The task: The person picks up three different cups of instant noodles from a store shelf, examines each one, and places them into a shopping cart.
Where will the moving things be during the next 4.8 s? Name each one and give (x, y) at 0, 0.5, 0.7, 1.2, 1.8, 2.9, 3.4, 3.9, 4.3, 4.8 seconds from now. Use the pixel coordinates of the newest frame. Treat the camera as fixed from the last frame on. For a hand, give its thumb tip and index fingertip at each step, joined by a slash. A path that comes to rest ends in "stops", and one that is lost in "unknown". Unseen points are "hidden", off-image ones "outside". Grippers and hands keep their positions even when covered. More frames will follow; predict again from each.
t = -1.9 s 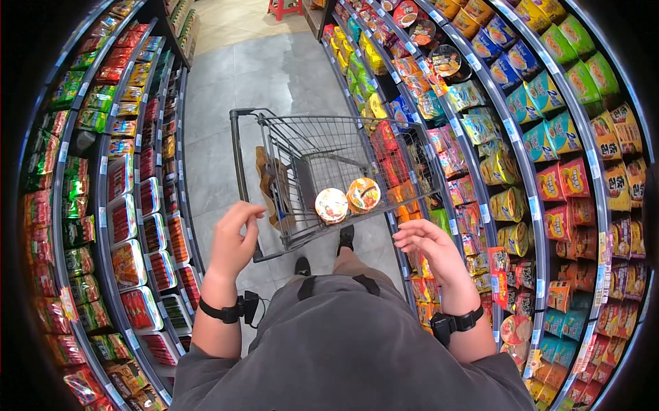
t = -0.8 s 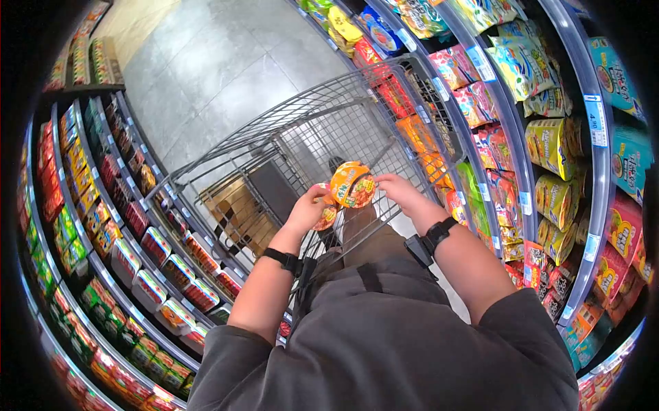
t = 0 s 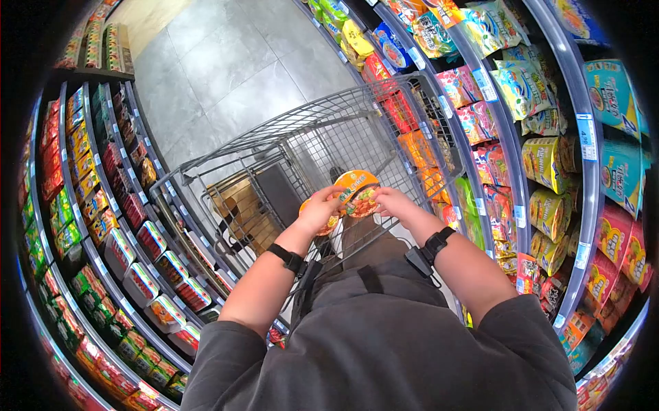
orange instant noodle cup: (357, 194) (317, 245) (298, 295) (308, 370) (396, 389) (551, 351) (565, 341) (582, 318) (585, 300) (584, 299)
left hand: (337, 202)/(344, 191) (273, 274)/(279, 245) (258, 334)/(246, 315) (305, 403)/(268, 385) outside/(371, 390) (534, 370)/(568, 348) (545, 366)/(575, 337) (564, 342)/(589, 317) (573, 316)/(595, 301) (576, 313)/(598, 294)
right hand: (375, 198)/(370, 199) (349, 247)/(348, 257) (332, 295)/(332, 304) (353, 385)/(352, 390) outside/(446, 402) (537, 380)/(548, 358) (545, 383)/(562, 361) (559, 371)/(577, 347) (565, 360)/(583, 334) (565, 348)/(584, 323)

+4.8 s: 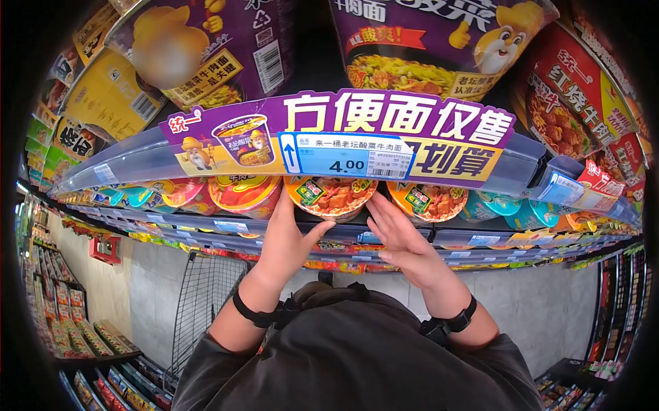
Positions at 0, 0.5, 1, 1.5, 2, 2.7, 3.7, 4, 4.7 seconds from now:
orange instant noodle cup: hidden hidden hidden hidden (241, 354) (241, 354) (241, 354) (242, 355) (228, 359)
left hand: (331, 225)/(300, 177) (327, 231)/(293, 180) (297, 302)/(295, 279) (233, 352)/(229, 339) outside/(185, 407) outside (219, 376)/(217, 371) (234, 366)/(234, 363) (222, 371)/(222, 366)
right hand: (383, 260)/(375, 194) (390, 275)/(377, 214) (398, 306)/(375, 290) (325, 328)/(309, 317) (214, 391)/(209, 384) outside/(190, 407) (231, 348)/(235, 349) (246, 350)/(250, 348) (230, 357)/(235, 355)

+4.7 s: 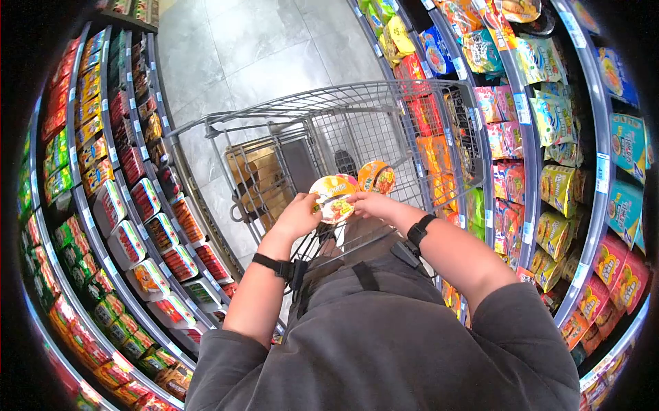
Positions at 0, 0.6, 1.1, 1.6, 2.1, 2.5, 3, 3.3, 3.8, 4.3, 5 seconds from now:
orange instant noodle cup: (336, 198) (287, 290) (326, 363) (426, 348) (515, 348) (539, 372) (561, 371) (564, 363) (567, 359) (570, 351) (593, 345)
left hand: (321, 212)/(316, 197) (252, 321)/(237, 285) (315, 385)/(282, 344) (404, 373)/(434, 321) (498, 368)/(539, 328) (523, 391)/(564, 362) (546, 396)/(578, 367) (553, 384)/(583, 363) (561, 377)/(579, 365) (563, 367)/(580, 355) (551, 342)/(567, 339)
right hand: (351, 207)/(346, 203) (336, 298)/(322, 297) (388, 391)/(362, 384) (464, 392)/(452, 370) (508, 378)/(513, 362) (518, 398)/(530, 383) (532, 407)/(549, 391) (537, 404)/(555, 387) (534, 396)/(551, 381) (521, 396)/(534, 382) (523, 369)/(529, 358)

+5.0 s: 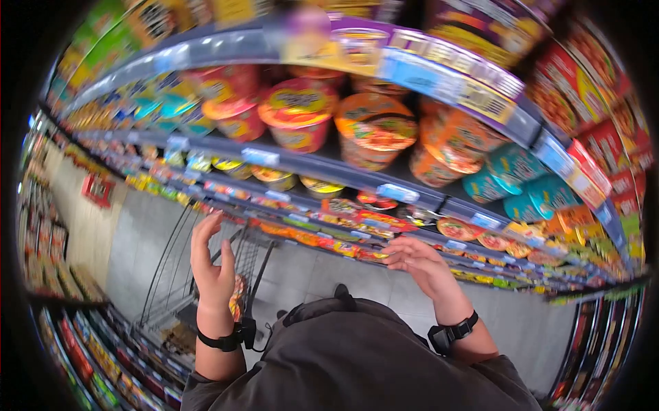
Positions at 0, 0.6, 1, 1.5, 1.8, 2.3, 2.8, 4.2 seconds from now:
orange instant noodle cup: (225, 286) (225, 286) (225, 286) (225, 286) (225, 286) (224, 283) (230, 284) (147, 320)
left hand: (226, 240)/(219, 217) (139, 361)/(126, 351) (144, 377)/(134, 369) (163, 343)/(156, 333) (199, 317)/(199, 313) (224, 307)/(229, 305) (227, 295)/(229, 293) (164, 343)/(131, 310)
right hand: (409, 260)/(394, 242) (183, 291)/(180, 286) (156, 311)/(155, 308) (181, 285)/(180, 284) (202, 265)/(203, 266) (234, 274)/(240, 270) (236, 282)/(237, 282) (172, 297)/(177, 308)

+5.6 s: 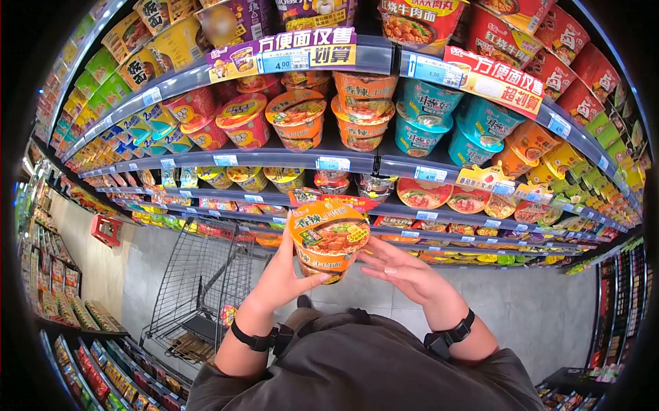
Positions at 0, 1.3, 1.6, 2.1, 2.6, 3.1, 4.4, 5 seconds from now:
orange instant noodle cup: (328, 239) (283, 108) (283, 105) (289, 93) stops
left hand: (330, 279)/(295, 215) (283, 118)/(271, 94) (285, 117)/(272, 89) (273, 149)/(254, 113) (257, 255)/(240, 221) (195, 305)/(173, 281) (152, 376)/(138, 368) (167, 334)/(161, 328)
right hand: (386, 269)/(363, 237) (323, 120)/(323, 89) (337, 141)/(332, 108) (430, 226)/(417, 205) (428, 271)/(417, 260) (355, 281)/(343, 273) (167, 325)/(166, 325) (186, 293)/(188, 297)

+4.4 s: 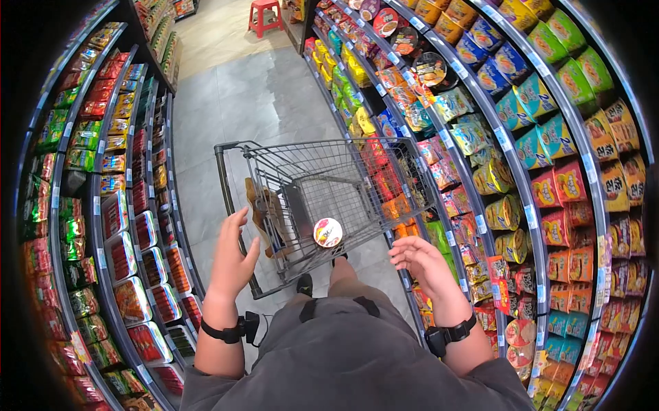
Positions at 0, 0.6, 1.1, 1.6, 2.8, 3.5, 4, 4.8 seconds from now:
pink instant noodle cup: (327, 232) (327, 232) (325, 236) (322, 242) (322, 220) (372, 250) (459, 283) (504, 317)
left hand: (256, 241)/(246, 208) (307, 203)/(303, 186) (331, 234)/(325, 229) (326, 232)/(320, 229) (300, 208)/(301, 189) (378, 293)/(369, 213) (480, 318)/(484, 257) (521, 336)/(528, 307)
right hand: (407, 252)/(396, 245) (371, 201)/(365, 202) (344, 232)/(344, 238) (332, 243)/(333, 245) (351, 201)/(351, 212) (445, 262)/(435, 264) (497, 322)/(495, 312) (524, 348)/(527, 324)

